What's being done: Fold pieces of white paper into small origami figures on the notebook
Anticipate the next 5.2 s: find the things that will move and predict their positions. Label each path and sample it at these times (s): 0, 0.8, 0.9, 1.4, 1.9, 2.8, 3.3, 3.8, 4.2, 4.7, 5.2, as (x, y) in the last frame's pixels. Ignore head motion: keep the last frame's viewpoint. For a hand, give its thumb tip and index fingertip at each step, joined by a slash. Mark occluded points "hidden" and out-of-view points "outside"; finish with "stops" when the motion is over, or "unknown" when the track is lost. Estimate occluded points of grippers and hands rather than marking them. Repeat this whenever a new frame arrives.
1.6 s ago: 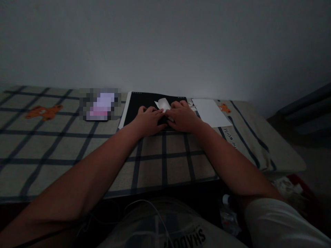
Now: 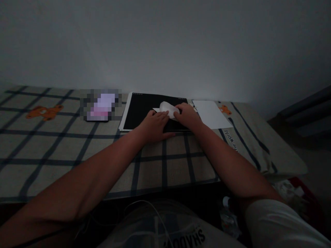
folded white paper: (167, 110) (164, 110) (164, 110) (164, 111) (167, 116) stops
left hand: (175, 134)/(171, 117) (173, 130)/(172, 114) (172, 128)/(171, 114) (169, 125)/(167, 116) (167, 120)/(168, 119) (166, 124)/(167, 112) (165, 124)/(162, 109) (164, 124)/(163, 110) (164, 124)/(164, 111) (164, 123)/(163, 112) (166, 123)/(166, 116)
right hand: (175, 112)/(173, 110) (174, 115)/(170, 115) (174, 115)/(171, 115) (168, 115)/(170, 118) (172, 113)/(166, 111) (166, 117)/(162, 108) (166, 119)/(162, 110) (165, 120)/(164, 107) (165, 120)/(163, 110) (165, 120)/(164, 109) (169, 116)/(165, 110)

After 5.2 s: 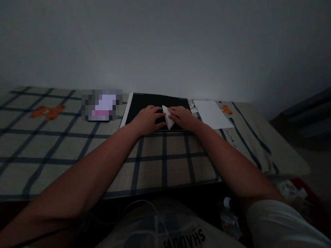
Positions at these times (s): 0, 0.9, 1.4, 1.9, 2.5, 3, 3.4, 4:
right hand: (169, 115)/(165, 110) (169, 116)/(165, 107) (170, 117)/(165, 113) (170, 119)/(165, 112) (168, 119)/(164, 114) (171, 116)/(167, 119) (171, 117)/(165, 113) (168, 119)/(167, 117)

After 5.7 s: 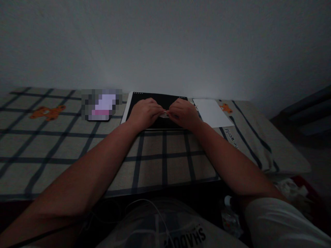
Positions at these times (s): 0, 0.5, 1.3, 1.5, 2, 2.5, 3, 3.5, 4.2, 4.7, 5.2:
left hand: (163, 112)/(165, 112) (165, 113)/(166, 113) (160, 118)/(162, 118) (162, 118)/(162, 118) (165, 121)/(162, 118) (166, 123)/(162, 118) (164, 118)/(162, 115) (166, 123)/(164, 113) (163, 121)/(164, 112) stops
right hand: (166, 113)/(169, 117) (167, 114)/(169, 117) (166, 122)/(167, 123) (169, 117)/(166, 118) (167, 121)/(165, 122) (168, 122)/(165, 122) (168, 121)/(165, 123) (169, 120)/(165, 121) (171, 115)/(163, 111) stops

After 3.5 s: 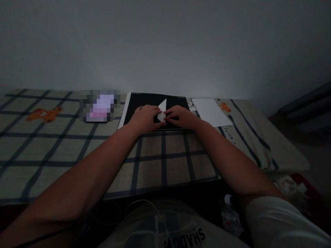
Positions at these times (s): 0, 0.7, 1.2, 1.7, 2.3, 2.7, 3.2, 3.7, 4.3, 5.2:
folded white paper: (162, 113) (162, 116) (162, 117) (163, 117) (163, 117) (164, 116) (165, 120) (161, 123) (160, 124) (158, 120)
left hand: (164, 123)/(163, 113) (162, 121)/(163, 112) (162, 121)/(165, 111) (162, 121)/(166, 112) (162, 121)/(165, 113) (162, 121)/(165, 114) (164, 116)/(163, 110) (165, 114)/(165, 116) (164, 115)/(165, 117) (161, 112)/(160, 116)
right hand: (168, 120)/(163, 122) (169, 115)/(162, 112) (170, 116)/(161, 111) (171, 115)/(160, 110) (170, 114)/(161, 106) (169, 113)/(163, 109) (169, 110)/(167, 107) (166, 112)/(167, 114) (169, 115)/(168, 116) (176, 113)/(176, 115)

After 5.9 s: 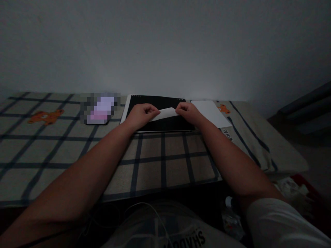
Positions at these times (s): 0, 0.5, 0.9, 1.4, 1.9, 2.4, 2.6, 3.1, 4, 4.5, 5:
folded white paper: (164, 114) (167, 116) (167, 118) (166, 123) (168, 126) (169, 128) (170, 127) (165, 119) (164, 120) (160, 116) (161, 116)
left hand: (160, 113)/(158, 114) (164, 114)/(160, 118) (163, 114)/(161, 114) (164, 112)/(160, 113) (165, 116)/(162, 116) (160, 117)/(161, 117) (159, 114)/(159, 115) (165, 118)/(168, 113) (166, 121)/(166, 110) (165, 116)/(160, 103) (162, 118)/(159, 100)
right hand: (175, 111)/(178, 114) (170, 113)/(171, 114) (168, 115)/(169, 116) (166, 114)/(169, 117) (165, 117)/(169, 120) (165, 119)/(170, 121) (167, 118)/(172, 120) (168, 110)/(169, 116) (164, 114)/(163, 113) (166, 112)/(170, 112) (168, 113)/(173, 108)

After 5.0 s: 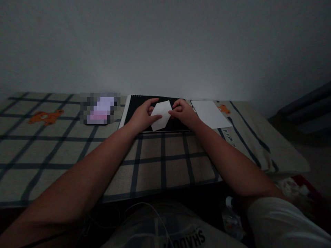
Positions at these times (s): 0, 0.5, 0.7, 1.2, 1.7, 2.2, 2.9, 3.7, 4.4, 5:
left hand: (162, 118)/(159, 100) (161, 120)/(161, 113) (162, 123)/(162, 118) (159, 122)/(163, 120) (151, 114)/(152, 115) (157, 119)/(157, 114) (159, 121)/(161, 116) (157, 120)/(162, 117) (158, 124)/(162, 119) (159, 119)/(161, 119)
right hand: (168, 113)/(173, 108) (167, 119)/(169, 117) (167, 119)/(167, 116) (167, 120)/(162, 117) (165, 126)/(161, 120) (163, 128)/(160, 124) (161, 125)/(162, 124) (166, 121)/(158, 117) (163, 123)/(159, 119) (164, 123)/(162, 121)

